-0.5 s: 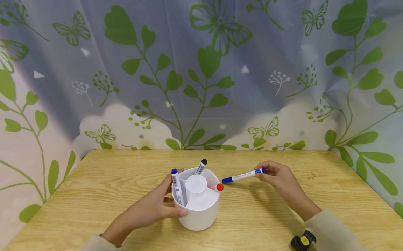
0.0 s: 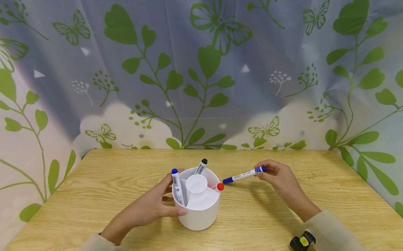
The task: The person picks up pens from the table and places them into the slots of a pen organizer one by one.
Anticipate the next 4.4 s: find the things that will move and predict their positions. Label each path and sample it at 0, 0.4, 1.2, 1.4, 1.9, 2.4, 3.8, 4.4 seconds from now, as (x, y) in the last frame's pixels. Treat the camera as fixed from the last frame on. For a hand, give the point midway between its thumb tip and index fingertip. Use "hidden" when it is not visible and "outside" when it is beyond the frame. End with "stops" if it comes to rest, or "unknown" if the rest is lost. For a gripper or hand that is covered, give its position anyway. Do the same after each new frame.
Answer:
white marker with blue caps: (244, 175) (244, 175) (248, 176) (248, 175) (247, 177) (245, 176) (223, 179) (216, 191)
right hand: (252, 167) (253, 167) (252, 160) (253, 157) (252, 156) (251, 153) (227, 164) (215, 181)

